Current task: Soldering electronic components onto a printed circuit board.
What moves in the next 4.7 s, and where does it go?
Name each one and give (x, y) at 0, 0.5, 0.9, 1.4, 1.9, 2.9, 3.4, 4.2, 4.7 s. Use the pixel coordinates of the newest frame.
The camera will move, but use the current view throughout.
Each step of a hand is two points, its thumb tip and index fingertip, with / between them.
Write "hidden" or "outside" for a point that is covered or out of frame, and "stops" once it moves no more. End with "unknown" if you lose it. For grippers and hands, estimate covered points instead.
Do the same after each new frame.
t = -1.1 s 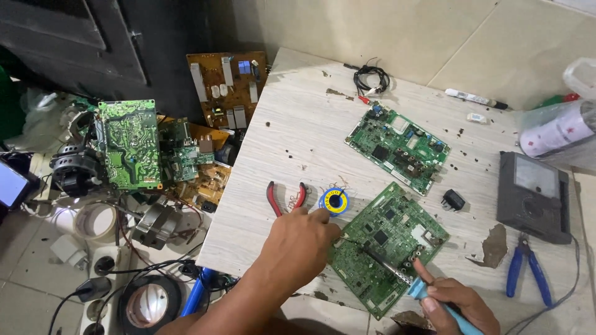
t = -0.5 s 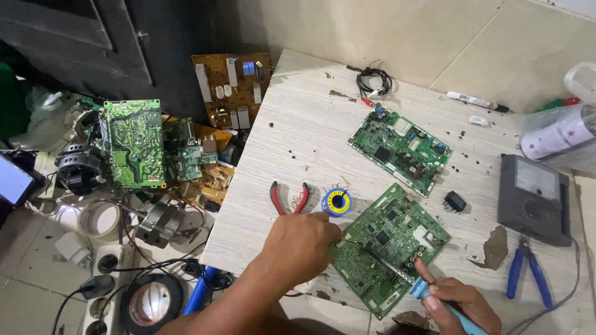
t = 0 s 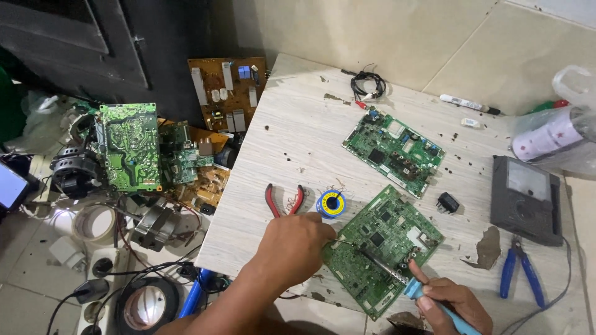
left hand: (315, 244)/(327, 247) (318, 239)/(334, 238) (320, 239)/(333, 239) (315, 239)/(332, 241) (314, 241)/(327, 245) (314, 236)/(333, 239) (318, 235)/(333, 239) (319, 236)/(325, 248) (324, 233)/(334, 236)

